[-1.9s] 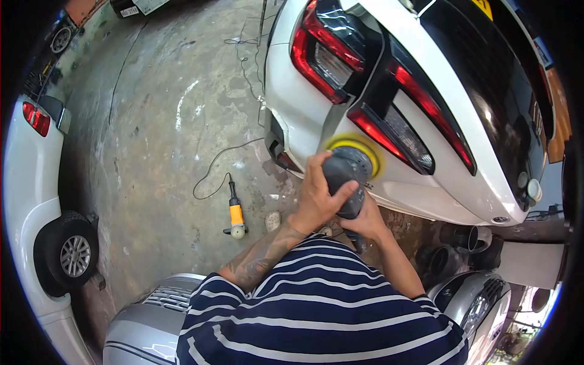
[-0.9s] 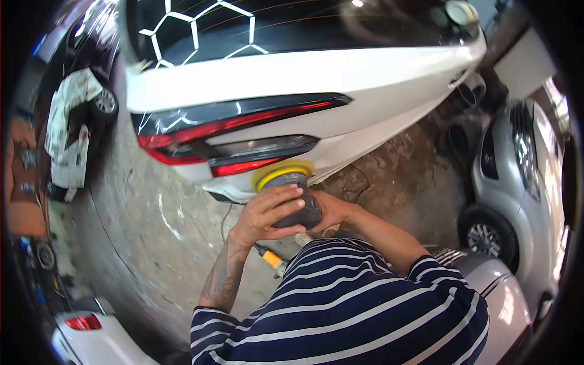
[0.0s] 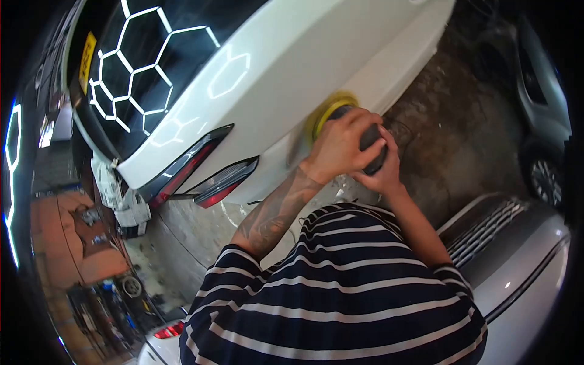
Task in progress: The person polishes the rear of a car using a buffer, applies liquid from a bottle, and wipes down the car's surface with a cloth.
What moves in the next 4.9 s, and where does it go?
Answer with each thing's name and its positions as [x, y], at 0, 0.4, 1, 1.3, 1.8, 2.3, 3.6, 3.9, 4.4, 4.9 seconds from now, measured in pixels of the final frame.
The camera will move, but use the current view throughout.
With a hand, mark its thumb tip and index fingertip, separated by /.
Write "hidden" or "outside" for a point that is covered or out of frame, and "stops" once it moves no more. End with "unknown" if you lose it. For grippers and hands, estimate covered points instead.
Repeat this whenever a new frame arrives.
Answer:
dark gray buffer with yellow pad: [349, 128] [357, 144] [353, 163] [352, 163] [313, 184] [332, 179] [343, 156] [361, 120] [340, 148] [343, 139]
left hand: [379, 143]/[377, 123] [258, 220]/[252, 201] [151, 229]/[127, 193] [148, 229]/[126, 193] [149, 231]/[127, 195] [150, 231]/[130, 194] [137, 221]/[114, 189] [137, 212]/[116, 179] [141, 204]/[113, 176] [144, 204]/[116, 174]
right hand: [350, 169]/[382, 128] [354, 166]/[380, 144] [348, 177]/[370, 167] [346, 178]/[371, 166] [309, 204]/[338, 183] [326, 195]/[352, 181] [336, 180]/[367, 154] [356, 146]/[387, 120] [341, 176]/[364, 142] [343, 166]/[369, 133]

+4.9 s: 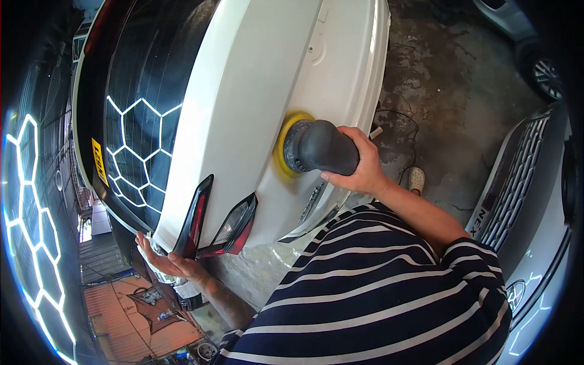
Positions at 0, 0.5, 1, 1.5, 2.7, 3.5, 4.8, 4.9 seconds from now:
dark gray buffer with yellow pad: [315, 148] [315, 147] [315, 148] [315, 147] [316, 121] [340, 73] [338, 62] [338, 62]
left hand: [169, 255]/[145, 238] [169, 256]/[143, 239] [168, 257]/[144, 239] [167, 258]/[143, 240] [166, 255]/[143, 239] [291, 190]/[287, 200] [275, 170]/[281, 183] [275, 171]/[281, 184]
right hand: [327, 173]/[336, 131] [327, 173]/[335, 131] [326, 174]/[335, 133] [325, 173]/[336, 131] [325, 147]/[340, 105] [346, 92]/[355, 58] unknown

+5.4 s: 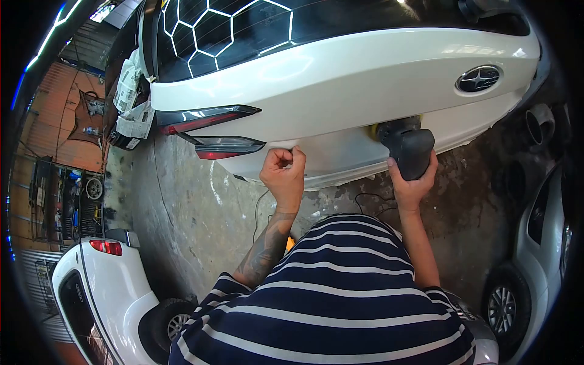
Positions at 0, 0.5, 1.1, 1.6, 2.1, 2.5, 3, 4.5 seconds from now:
dark gray buffer with yellow pad: [404, 143] [397, 145] [326, 165] [281, 182] [334, 168] [389, 157] [352, 171] [376, 175]
left hand: [296, 147]/[291, 159] [295, 150]/[290, 160] [329, 198]/[335, 179] [267, 221]/[291, 203] [281, 242]/[307, 215] [217, 120]/[194, 68] [236, 105]/[213, 60] [245, 152]/[252, 85]
right hand: [390, 160]/[425, 145] [382, 162]/[418, 147] [325, 189]/[357, 162] [272, 208]/[287, 190] [320, 190]/[356, 180] [375, 177]/[409, 170] [344, 194]/[370, 170] [364, 190]/[390, 187]

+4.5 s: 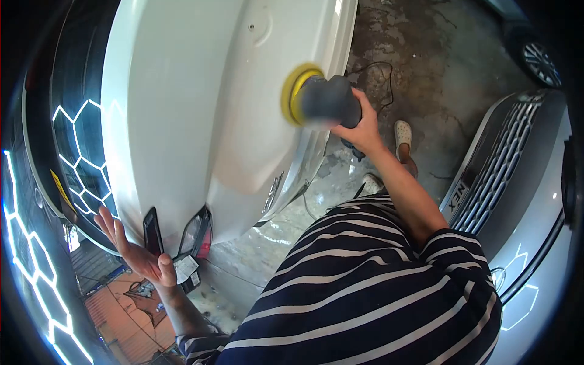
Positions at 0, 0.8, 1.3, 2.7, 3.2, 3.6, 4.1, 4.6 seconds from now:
dark gray buffer with yellow pad: [321, 100] [303, 133] [288, 132] [306, 185] [301, 210] [283, 220] [276, 207] [294, 141]
left hand: [168, 258]/[113, 216] [273, 271]/[258, 256] [314, 136]/[316, 125] [316, 202]/[314, 185] [311, 228]/[307, 211] [291, 241]/[289, 222] [292, 232]/[270, 231] [329, 158]/[317, 149]
right hand: [329, 124]/[346, 91] [314, 159]/[329, 119] [314, 153]/[320, 110] [337, 186]/[314, 177] [323, 206]/[305, 199] [311, 225]/[290, 211] [324, 214]/[297, 195] [351, 157]/[322, 140]

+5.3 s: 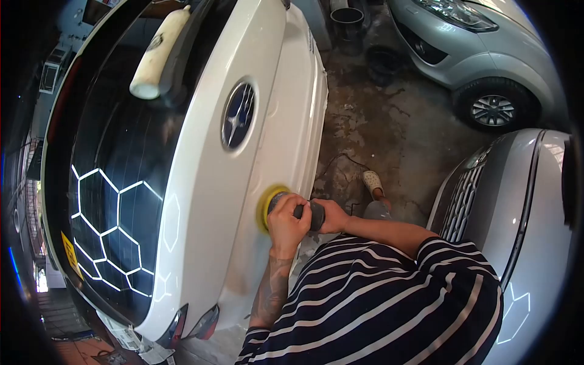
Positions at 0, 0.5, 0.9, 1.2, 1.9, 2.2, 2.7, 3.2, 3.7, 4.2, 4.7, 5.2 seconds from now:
dark gray buffer with yellow pad: [290, 212] [318, 117] [311, 130] [318, 101] [318, 42] [312, 19] [309, 8] [311, 38] [305, 77] [326, 82] [331, 67] [317, 22]
left hand: [307, 204]/[304, 202] [334, 100]/[326, 92] [326, 112]/[319, 105] [335, 85]/[329, 81] [335, 25]/[329, 22] [320, 1]/outside outside [330, 13]/[318, 7] [312, 56]/[306, 61] [325, 92]/[327, 89] [340, 90]/[337, 80] [322, 11]/[320, 24]
right hand: [313, 229]/[313, 211] [337, 143]/[328, 129] [336, 156]/[322, 142] [340, 125]/[328, 117] [340, 65]/[330, 60] [334, 38]/[324, 35] [330, 22]/[315, 18] [337, 56]/[322, 56] [339, 90]/[319, 86] [349, 77]/[327, 82] [341, 53]/[327, 56] [337, 19]/[320, 26]

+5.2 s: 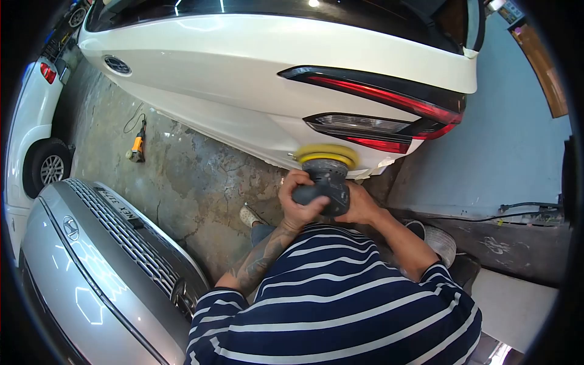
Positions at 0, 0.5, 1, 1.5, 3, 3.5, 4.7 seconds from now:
dark gray buffer with yellow pad: [326, 181] [374, 177] [382, 176] [319, 173] [146, 114] [119, 97] [93, 83]
left hand: [318, 193]/[306, 180] [399, 206]/[384, 182] [415, 204]/[400, 178] [330, 196]/[305, 177] [127, 107]/[135, 113] [105, 94]/[112, 99] [80, 82]/[86, 84]
right hand: [334, 218]/[334, 186] [370, 225]/[369, 191] [379, 225]/[375, 196] [321, 215]/[324, 183] [149, 147]/[160, 124] [118, 121]/[129, 105] [95, 104]/[104, 88]

